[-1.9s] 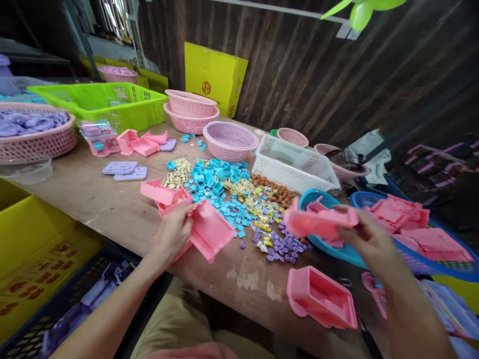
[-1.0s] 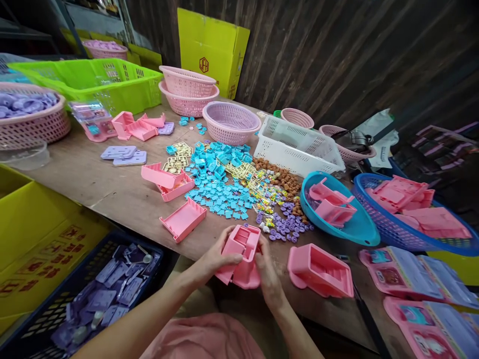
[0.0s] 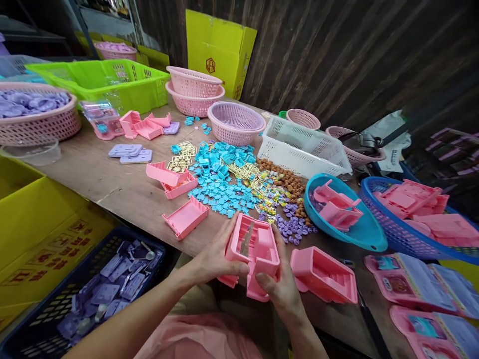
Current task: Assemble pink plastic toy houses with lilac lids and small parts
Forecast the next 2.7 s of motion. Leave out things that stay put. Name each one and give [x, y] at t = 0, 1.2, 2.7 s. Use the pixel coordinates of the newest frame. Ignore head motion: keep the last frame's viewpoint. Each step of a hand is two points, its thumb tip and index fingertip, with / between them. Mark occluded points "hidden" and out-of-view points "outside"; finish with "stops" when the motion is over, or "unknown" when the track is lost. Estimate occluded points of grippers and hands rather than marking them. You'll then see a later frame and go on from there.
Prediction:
pink toy house body: [263, 259] [266, 266] [270, 268]
pink toy house wall panel: [237, 245] [240, 250] [237, 255]
left hand: [250, 272]/[243, 213] [251, 275]/[245, 217] [246, 268]/[253, 218]
right hand: [261, 270]/[275, 225] [257, 277]/[275, 231] [267, 278]/[274, 231]

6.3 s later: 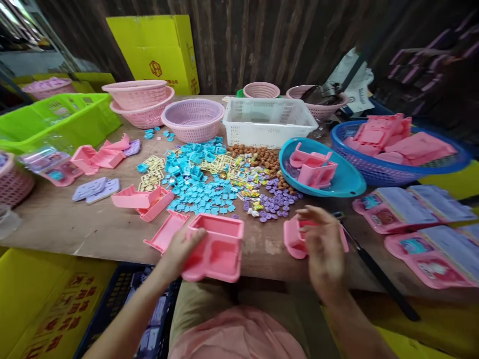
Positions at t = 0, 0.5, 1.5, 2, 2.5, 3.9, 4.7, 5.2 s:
pink toy house body: [215, 249] [215, 250] [216, 252] [204, 260] [211, 245] [226, 232] [239, 245] [261, 240]
pink toy house wall panel: [219, 225] [220, 265] [215, 265] [200, 278] [216, 255] [231, 215] [236, 227] [261, 223]
small black-handled hammer: [368, 259] [365, 232] [248, 259] [268, 243] [247, 240] [365, 240] [373, 251] [373, 251]
left hand: [208, 231]/[210, 234] [216, 226]/[206, 229] [214, 233]/[206, 218] [214, 252]/[228, 233] [215, 259]/[211, 216] [210, 221]/[214, 222] [236, 257]/[223, 223] [197, 223]/[189, 208]
right hand: [314, 233]/[304, 209] [368, 243]/[362, 240] [269, 276]/[247, 247] [277, 260]/[263, 233] [264, 257]/[246, 230] [345, 233]/[355, 209] [257, 265]/[254, 217] [321, 166]/[318, 169]

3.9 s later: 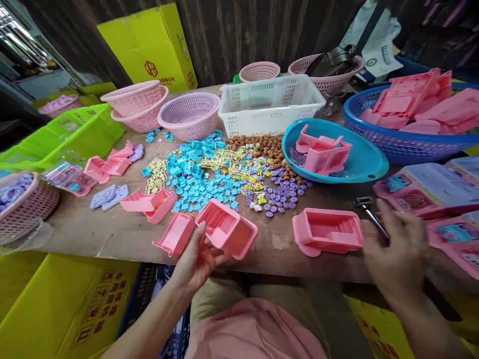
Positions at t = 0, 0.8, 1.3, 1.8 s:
pink toy house body: [227, 230] [241, 243] [264, 236] [264, 236]
pink toy house wall panel: [231, 213] [236, 225] [262, 219] [262, 219]
pink toy house wall panel: [175, 234] [175, 234] [149, 244] [167, 244]
pink toy house body: [327, 158] [327, 158] [323, 157] [270, 178]
small black-handled hammer: [383, 231] [394, 243] [394, 243] hidden
left hand: [208, 222]/[215, 220] [239, 255]/[225, 220] [198, 223]/[190, 209] [160, 241]/[161, 230]
right hand: [359, 223]/[370, 197] [261, 262]/[255, 213] [328, 149]/[326, 153] [282, 170]/[273, 172]

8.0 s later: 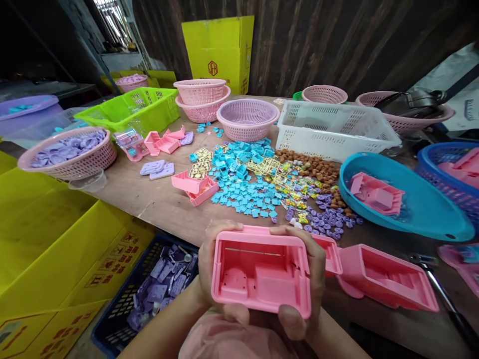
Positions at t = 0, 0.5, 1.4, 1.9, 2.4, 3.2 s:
pink toy house wall panel: [260, 240] [229, 220] [221, 241] [221, 242] [225, 243] [230, 228]
pink toy house body: [261, 278] [219, 235] [225, 228] [226, 228] [226, 229] [224, 240]
small black-handled hammer: [448, 302] [444, 279] [260, 241] [268, 226] [284, 234] [256, 251]
left hand: [237, 298]/[232, 233] [223, 208]/[221, 215] [222, 224]/[217, 205] [224, 224]/[217, 203] [224, 222]/[218, 204] [240, 259]/[239, 259]
right hand: [285, 307]/[290, 229] [448, 263]/[449, 249] [271, 261]/[255, 232] [280, 256]/[263, 221] [277, 246]/[271, 231] [244, 242]/[243, 240]

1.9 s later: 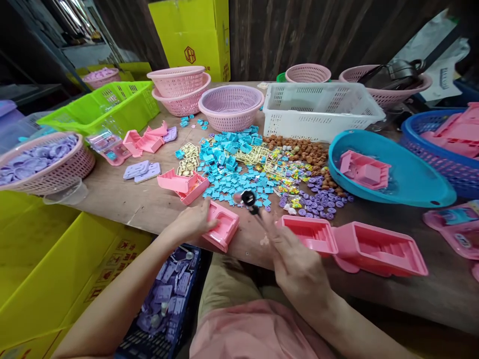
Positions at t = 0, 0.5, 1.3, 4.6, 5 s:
pink toy house wall panel: [218, 239] [221, 240] [224, 224] [203, 240] [203, 241]
pink toy house body: [221, 224] [221, 226] [220, 237] [192, 237] [197, 231]
small black-handled hammer: [260, 219] [277, 225] [252, 245] [248, 228] [232, 224]
left hand: [218, 220]/[209, 200] [218, 219]/[210, 201] [238, 253]/[237, 253] [203, 229]/[220, 221] [200, 243]/[200, 205]
right hand: [277, 246]/[256, 214] [273, 237]/[265, 223] [239, 236]/[240, 234] [258, 242]/[246, 214] [245, 243]/[230, 216]

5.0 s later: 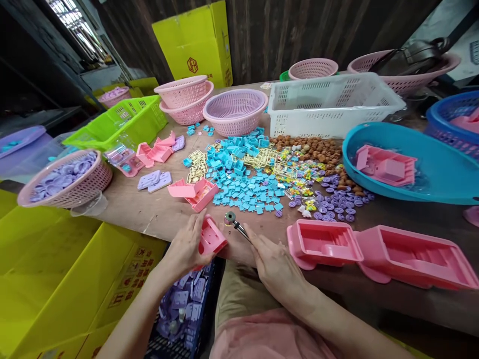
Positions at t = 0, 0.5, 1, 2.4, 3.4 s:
pink toy house wall panel: [216, 248] [215, 249] [220, 233] [221, 240] [226, 246]
pink toy house body: [210, 238] [208, 240] [208, 236] [216, 228] [217, 238]
small black-handled hammer: [243, 231] [226, 231] [271, 223] [268, 248] [285, 235]
left hand: [213, 250]/[211, 212] [206, 251]/[209, 210] [208, 255]/[201, 213] [219, 212]/[206, 210] [227, 226]/[223, 223]
right hand: [259, 250]/[242, 222] [248, 250]/[226, 223] [274, 236]/[268, 207] [276, 261]/[262, 239] [298, 254]/[284, 220]

